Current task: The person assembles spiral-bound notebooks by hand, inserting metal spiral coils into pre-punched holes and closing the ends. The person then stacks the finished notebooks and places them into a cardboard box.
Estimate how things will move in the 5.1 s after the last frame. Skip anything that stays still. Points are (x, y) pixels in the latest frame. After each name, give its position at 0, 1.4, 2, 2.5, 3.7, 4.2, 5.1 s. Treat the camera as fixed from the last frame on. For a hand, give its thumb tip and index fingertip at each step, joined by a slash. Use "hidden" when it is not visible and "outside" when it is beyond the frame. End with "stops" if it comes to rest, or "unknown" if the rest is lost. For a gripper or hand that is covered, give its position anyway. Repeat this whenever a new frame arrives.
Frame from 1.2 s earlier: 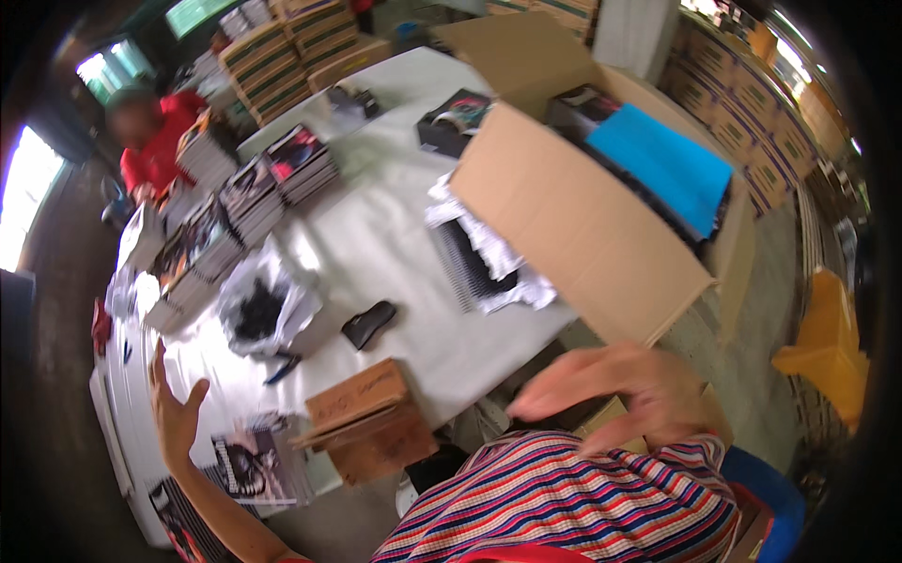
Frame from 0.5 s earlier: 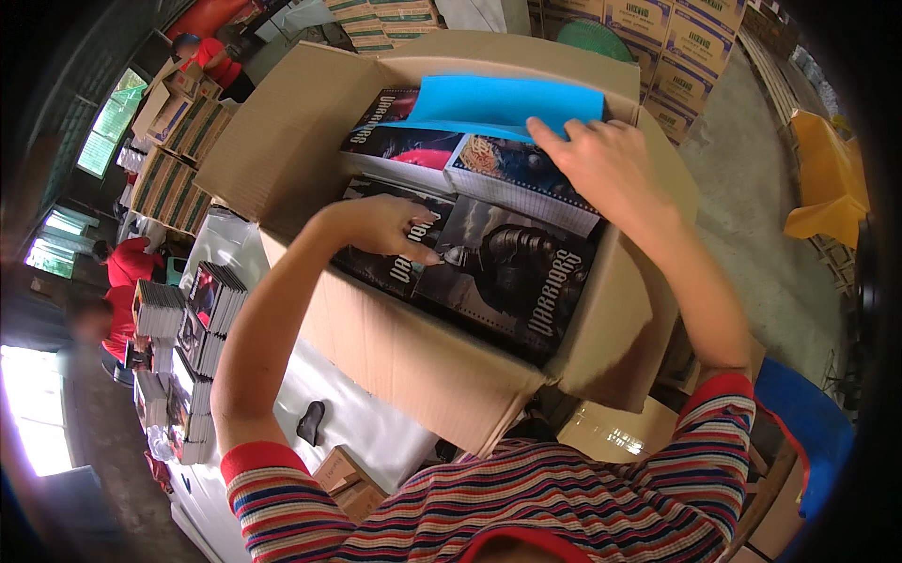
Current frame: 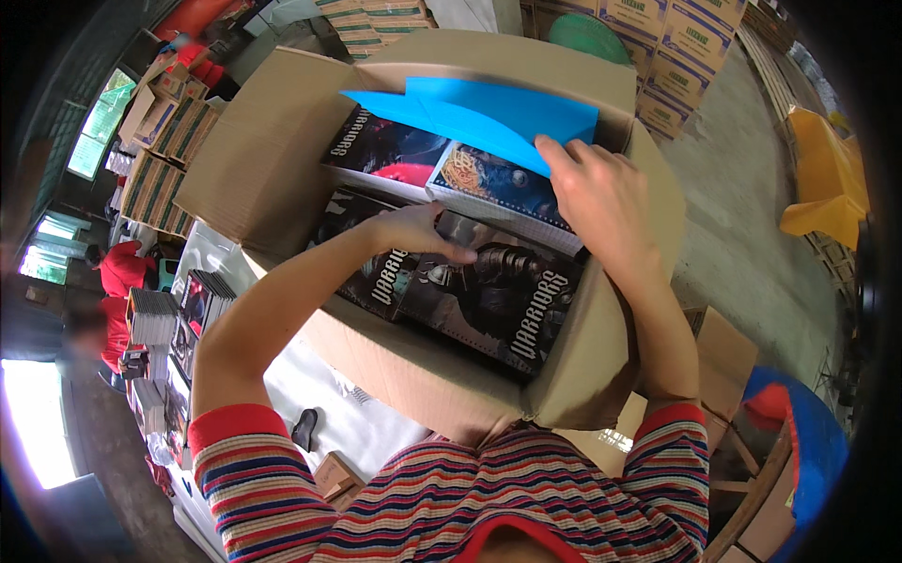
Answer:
stack of Warriors knight-cover notebooks: (490, 293) (496, 292) (482, 292) (494, 287) (479, 283) (265, 412) (258, 552)
blue paper sheet: (489, 120) (480, 136) (490, 134) (479, 127) (476, 117) (503, 121) (459, 136)
left hand: (471, 262)/(443, 209) (464, 295)/(446, 332) (456, 284)/(461, 307) (450, 273)/(482, 282) (470, 256)/(465, 271) (151, 415)/(164, 382) (257, 552)/(259, 535)
right hand: (570, 171)/(556, 146) (548, 192)/(507, 146) (541, 191)/(516, 165) (553, 185)/(526, 156) (564, 174)/(534, 154) (566, 199)/(531, 168) (185, 475)/(224, 460)

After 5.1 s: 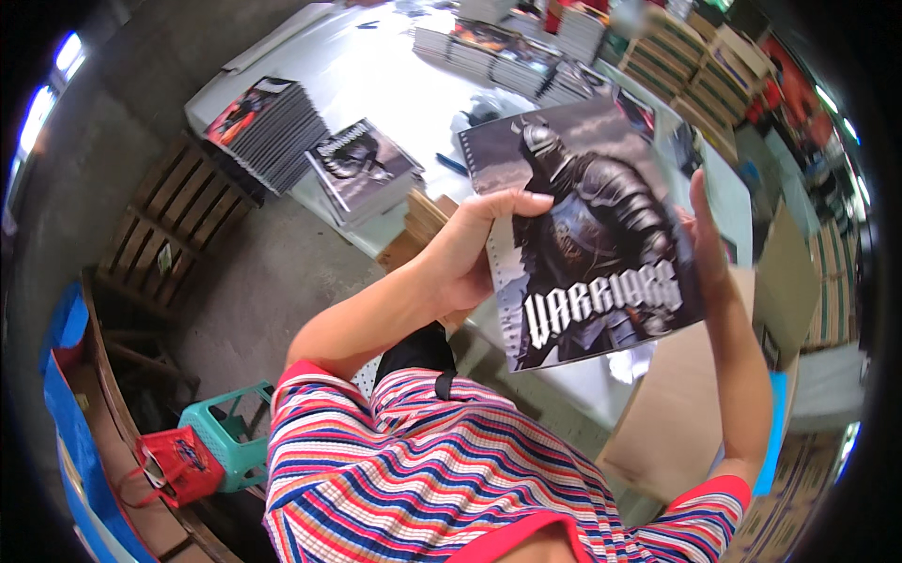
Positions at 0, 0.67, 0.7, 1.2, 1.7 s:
stack of Warriors knight-cover notebooks: (585, 232) (353, 133) (358, 132) (361, 143) (361, 143)
left hand: (537, 201)/(563, 217) (349, 109)/(359, 120) (353, 114)/(366, 126) (356, 144)/(411, 140) (310, 221)/(297, 216)
right hand: (698, 173)/(630, 185) (337, 153)/(334, 159) (339, 154)/(334, 160) (344, 326)/(325, 305) (434, 283)/(426, 255)

